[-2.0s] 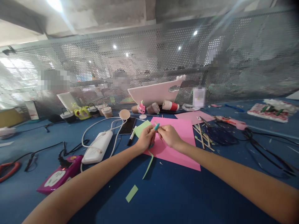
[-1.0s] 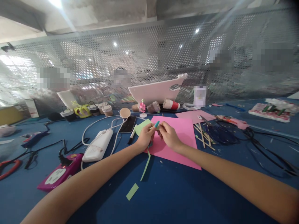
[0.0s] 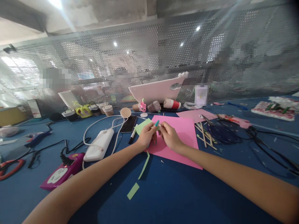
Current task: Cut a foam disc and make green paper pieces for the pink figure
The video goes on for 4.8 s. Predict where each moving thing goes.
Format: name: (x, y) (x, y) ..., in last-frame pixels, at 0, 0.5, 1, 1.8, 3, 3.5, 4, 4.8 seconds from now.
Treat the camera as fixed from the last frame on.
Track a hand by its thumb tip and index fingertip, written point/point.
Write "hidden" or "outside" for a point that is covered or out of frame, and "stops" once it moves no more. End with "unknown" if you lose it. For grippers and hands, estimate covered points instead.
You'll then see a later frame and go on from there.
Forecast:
left hand: (159, 125)/(157, 131) (159, 125)/(155, 131) (157, 124)/(154, 129) (157, 123)/(154, 131) (156, 123)/(152, 131) (152, 122)/(155, 125) (154, 125)/(153, 123) (155, 126)/(153, 122)
right hand: (158, 125)/(161, 132) (158, 126)/(161, 133) (157, 126)/(160, 133) (157, 127)/(159, 134) (158, 126)/(160, 134) (159, 123)/(159, 134) (153, 132)/(156, 136) (155, 129)/(157, 133)

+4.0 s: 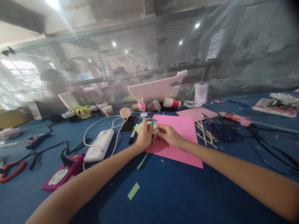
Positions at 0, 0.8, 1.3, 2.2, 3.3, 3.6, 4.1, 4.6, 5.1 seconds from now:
left hand: (154, 124)/(152, 122) (154, 126)/(152, 122) (153, 124)/(151, 121) (164, 130)/(161, 136) (154, 122)/(152, 129) (155, 122)/(152, 129) (150, 120)/(151, 127) (156, 123)/(152, 128) (156, 124)/(154, 128)
right hand: (153, 132)/(156, 135) (155, 128)/(156, 133) (156, 126)/(157, 126) (157, 136)/(154, 121) (156, 125)/(159, 135) stops

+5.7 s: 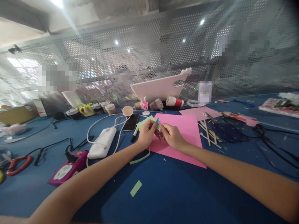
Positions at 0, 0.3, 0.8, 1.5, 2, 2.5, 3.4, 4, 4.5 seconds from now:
long green paper strip: (149, 151) (149, 150) (150, 150) (149, 150) (150, 150) (150, 150) (145, 149) stops
left hand: (159, 122)/(156, 127) (157, 121)/(155, 126) (158, 122)/(155, 127) (158, 122)/(157, 121) (153, 118)/(156, 118) (159, 122)/(157, 120) (155, 127)/(153, 132) (155, 124)/(153, 131) (153, 127)/(152, 131)
right hand: (160, 125)/(163, 135) (160, 124)/(163, 135) (159, 123)/(162, 133) (160, 127)/(161, 132) (159, 126)/(160, 131) (159, 126)/(160, 133) (158, 127)/(161, 125) (160, 126)/(163, 128) (160, 126)/(162, 130)

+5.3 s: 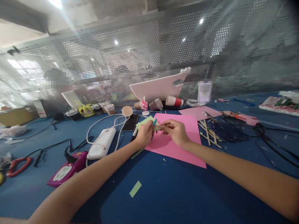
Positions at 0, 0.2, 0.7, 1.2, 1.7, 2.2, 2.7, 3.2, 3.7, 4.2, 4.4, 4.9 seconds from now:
long green paper strip: (143, 149) (142, 149) (142, 149) (143, 142) (146, 143) (147, 146) (157, 148) (158, 151) (158, 152) (159, 153) (162, 151) (164, 147)
left hand: (153, 125)/(152, 131) (153, 124)/(152, 131) (152, 121)/(151, 129) (153, 120)/(154, 129) (162, 128)/(156, 133) (158, 120)/(152, 128) (155, 120)/(159, 129) (158, 124)/(154, 132) (159, 124)/(154, 133) (157, 122)/(153, 130) (157, 120)/(152, 129) (153, 119)/(150, 128)
right hand: (160, 126)/(161, 126) (160, 126)/(160, 126) (159, 126)/(162, 125) (157, 132)/(159, 131) (156, 133)/(159, 122) (159, 128)/(161, 123) (160, 121)/(162, 132) (160, 124)/(163, 134) (161, 123)/(164, 135) (153, 139)/(158, 139) (153, 137)/(159, 141) (154, 139)/(161, 139)

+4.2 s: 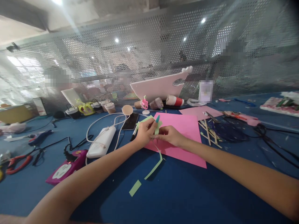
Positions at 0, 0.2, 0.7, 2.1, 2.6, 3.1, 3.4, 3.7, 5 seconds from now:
long green paper strip: (159, 152) (162, 150) (164, 146) (173, 147) (173, 148) (168, 151) (170, 150) (169, 152) (167, 152)
right hand: (153, 138)/(158, 139) (154, 137)/(159, 140) (155, 138)/(161, 138) (162, 119)/(167, 130) (160, 121)/(165, 130) (158, 123)/(162, 129) (161, 120)/(165, 128) stops

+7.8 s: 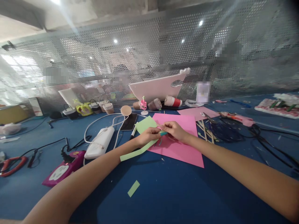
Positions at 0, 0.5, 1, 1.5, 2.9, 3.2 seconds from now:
long green paper strip: (144, 148) (144, 148) (143, 147) (149, 150) (148, 148) (142, 146)
left hand: (164, 135)/(160, 141) (163, 135)/(159, 140) (163, 134)/(160, 138) (164, 134)/(160, 137) (160, 126)/(158, 131) (160, 126)/(157, 131)
right hand: (159, 126)/(165, 133) (160, 125)/(166, 132) (162, 120)/(165, 130) (161, 124)/(167, 131) (166, 117)/(166, 128) (168, 117)/(164, 128)

